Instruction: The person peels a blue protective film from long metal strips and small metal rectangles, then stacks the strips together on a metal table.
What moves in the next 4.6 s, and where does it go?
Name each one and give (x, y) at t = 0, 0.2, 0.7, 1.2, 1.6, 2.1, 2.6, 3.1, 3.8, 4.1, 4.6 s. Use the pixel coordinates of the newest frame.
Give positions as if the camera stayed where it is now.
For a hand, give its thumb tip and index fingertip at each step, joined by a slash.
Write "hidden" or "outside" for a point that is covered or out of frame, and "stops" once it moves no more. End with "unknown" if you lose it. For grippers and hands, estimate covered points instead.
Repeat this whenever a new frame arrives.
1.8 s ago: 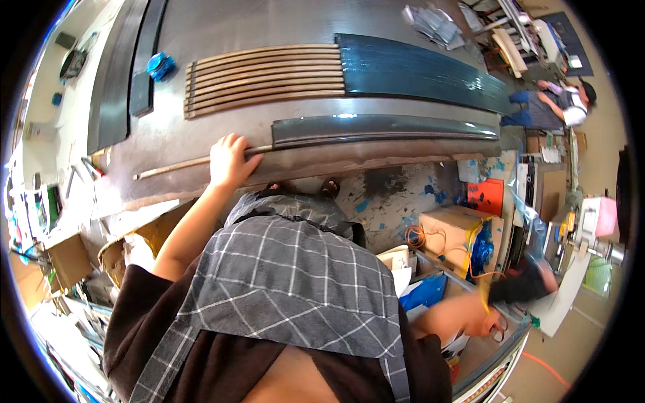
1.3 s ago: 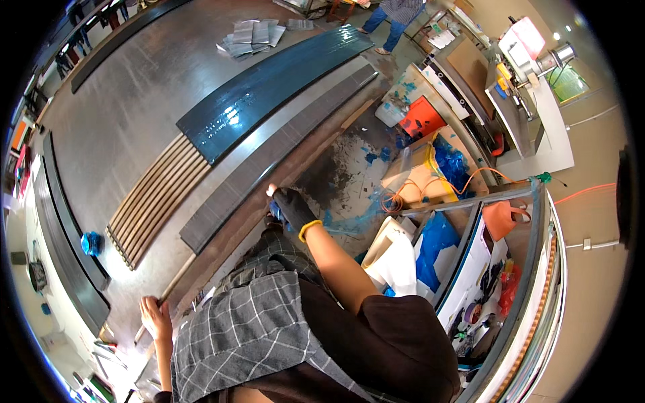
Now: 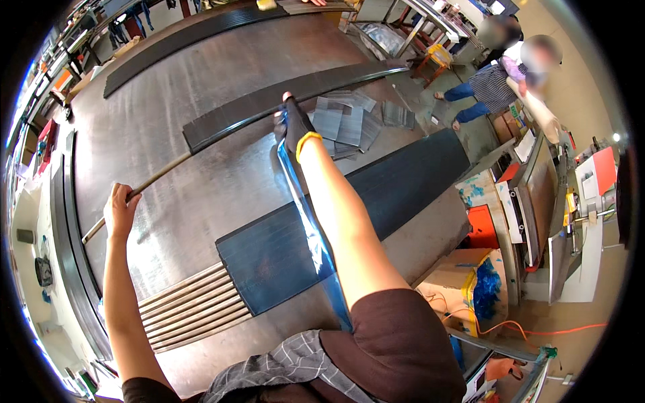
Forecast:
long metal rod with dark strip: (227, 123) (221, 122) (214, 124) stops
long metal rod with dark strip: (267, 305) (267, 305) (267, 305) (267, 305) (262, 302) (274, 320) (274, 313) (277, 333) (355, 298) (326, 307) (260, 326)
blue protective film strip: (314, 240) (332, 279) (314, 309) (188, 398) stops
left hand: (132, 203)/(125, 201) (140, 192)/(134, 189) (238, 308)/(262, 307) (138, 380)/(129, 378) (152, 338)/(153, 337) (162, 363)/(165, 367) (210, 359)/(200, 356) (221, 358)/(211, 357) (198, 373)/(189, 369) (195, 369)/(185, 366) (218, 357)/(207, 355)
right hand: (279, 98)/(267, 118) (274, 220)/(263, 227) (207, 359)/(197, 344) (231, 346)/(229, 334) (225, 315)/(224, 309) (228, 345)/(227, 340) (343, 268)/(359, 245) (226, 362)/(227, 330) (441, 191)/(454, 180) (453, 176)/(464, 170) (263, 320)/(260, 290)

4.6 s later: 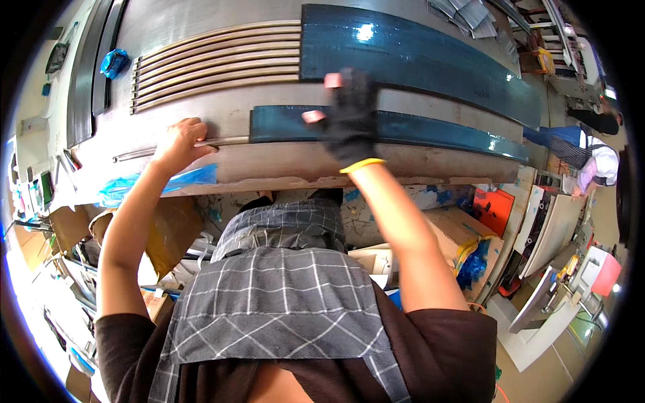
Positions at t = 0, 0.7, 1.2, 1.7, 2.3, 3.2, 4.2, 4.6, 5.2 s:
long metal rod with dark strip: (297, 125) (372, 136) (440, 142) (444, 140) (348, 127) (352, 121) (424, 131) (328, 128) (302, 128)
left hand: (210, 151)/(198, 142) (206, 158)/(194, 143) (166, 175)/(157, 160) (167, 163)/(158, 151) (199, 159)/(185, 150) (214, 146)/(200, 137) (172, 166)/(161, 154) (205, 159)/(192, 147) (213, 151)/(203, 141)
right hand: (307, 117)/(332, 77) (462, 121)/(490, 122) (523, 143)/(533, 148) (498, 136)/(516, 136) (506, 131)/(523, 129) (256, 113)/(284, 76) (527, 140)/(530, 144) (477, 126)/(496, 117) (188, 167)/(193, 112)

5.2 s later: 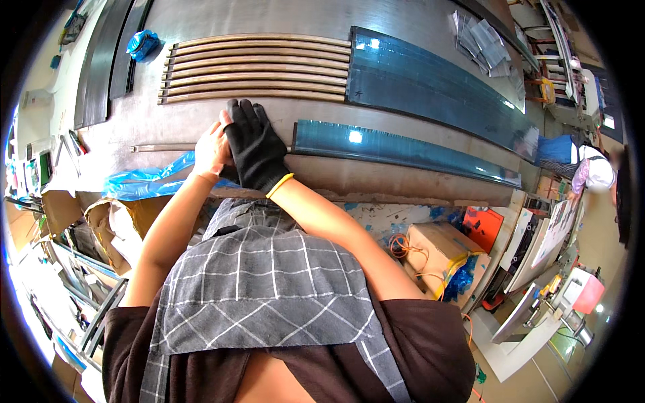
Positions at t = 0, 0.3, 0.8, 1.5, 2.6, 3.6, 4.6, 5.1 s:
long metal rod with dark strip: (333, 140) (337, 139) (339, 138) (341, 134) (342, 139) (408, 143) stops
long metal rod with dark strip: (365, 102) (365, 102) (365, 102) (365, 102) (365, 102) (365, 102) (368, 97) (345, 103)
blue protective film strip: hidden (388, 147) (389, 148) (392, 149) (400, 165) (247, 158) (146, 152) (146, 152)
left hand: (241, 149)/(235, 139) (254, 153)/(238, 144) (256, 151)/(239, 141) (257, 150)/(239, 141) (236, 149)/(224, 140) (306, 147)/(319, 150) (169, 94)/(169, 96) (158, 100)/(159, 99)
right hand: (222, 162)/(235, 110) (307, 141)/(314, 138) (306, 145)/(320, 142) (309, 142)/(323, 139) (405, 203)/(407, 202) (255, 206)/(251, 189) (342, 181)/(332, 182) (446, 146)/(433, 145)

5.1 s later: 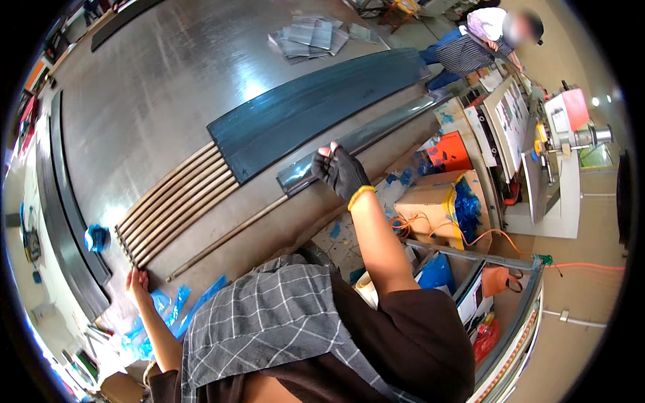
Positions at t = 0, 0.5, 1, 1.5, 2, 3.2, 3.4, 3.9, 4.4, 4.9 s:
long metal rod with dark strip: (255, 171) (268, 175) (267, 192) (285, 219) (278, 227) (298, 209) (307, 206) (288, 221) (275, 221) (291, 217)
left hand: (133, 267)/(134, 266) (128, 288)/(128, 286) (130, 310)/(129, 307) (148, 325)/(150, 324) (171, 303)/(164, 302) (206, 295)/(199, 292) (198, 305)/(191, 299) (215, 295)/(205, 292) (219, 284)/(207, 283) (208, 296)/(196, 292)
right hand: (334, 144)/(324, 153) (353, 120)/(340, 130) (361, 136)/(341, 134) (352, 179)/(336, 185) (342, 180)/(359, 156) (399, 131)/(417, 121) (426, 109)/(434, 110) (403, 124)/(416, 107) (223, 282)/(211, 243) (375, 137)/(400, 122)

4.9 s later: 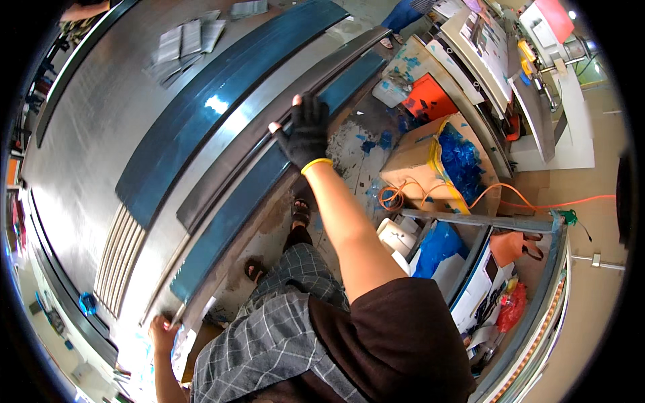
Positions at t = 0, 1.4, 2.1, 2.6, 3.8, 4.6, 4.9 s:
long metal rod with dark strip: (212, 247) (201, 260) (211, 245) (228, 218) (194, 266) (220, 234) (228, 225)
left hand: (178, 329)/(166, 328) (179, 321)/(172, 321) (177, 328)/(167, 326) (178, 345)/(168, 343) (182, 316)/(174, 320) (178, 340)/(168, 339) (176, 352)/(165, 348)
right hand: (273, 127)/(300, 94) (177, 303)/(155, 269) (285, 111)/(309, 81) (362, 45)/(379, 39) (177, 322)/(151, 291) (323, 82)/(346, 64) (363, 44)/(382, 43)

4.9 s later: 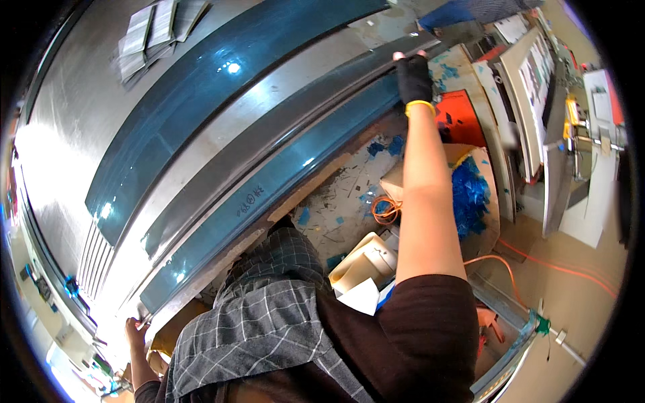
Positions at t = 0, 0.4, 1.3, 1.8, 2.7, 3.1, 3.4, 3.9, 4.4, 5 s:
long metal rod with dark strip: (192, 257) (163, 270) (157, 279) (158, 277) (160, 276) (160, 277) (160, 276) (161, 277) (167, 265) (178, 243)
blue protective film strip: hidden hidden (165, 268) (165, 268) (169, 270) (168, 272) (171, 268) (171, 268) (365, 239) (241, 279)
left hand: (148, 329)/(139, 325) (147, 317)/(139, 317) (155, 302)/(146, 305) (154, 302)/(146, 305) (154, 302)/(145, 304) (153, 301)/(145, 304) (154, 301)/(145, 303) (153, 301)/(145, 304) (152, 303)/(144, 304) (143, 314)/(136, 312)
right hand: (394, 52)/(421, 53) (325, 89)/(356, 63) (155, 293)/(150, 290) (161, 286)/(163, 279) (160, 283)/(163, 276) (161, 285)/(162, 279) (161, 279)/(163, 275) (160, 277)/(162, 272) (319, 311)/(324, 309) (238, 282)/(241, 275)

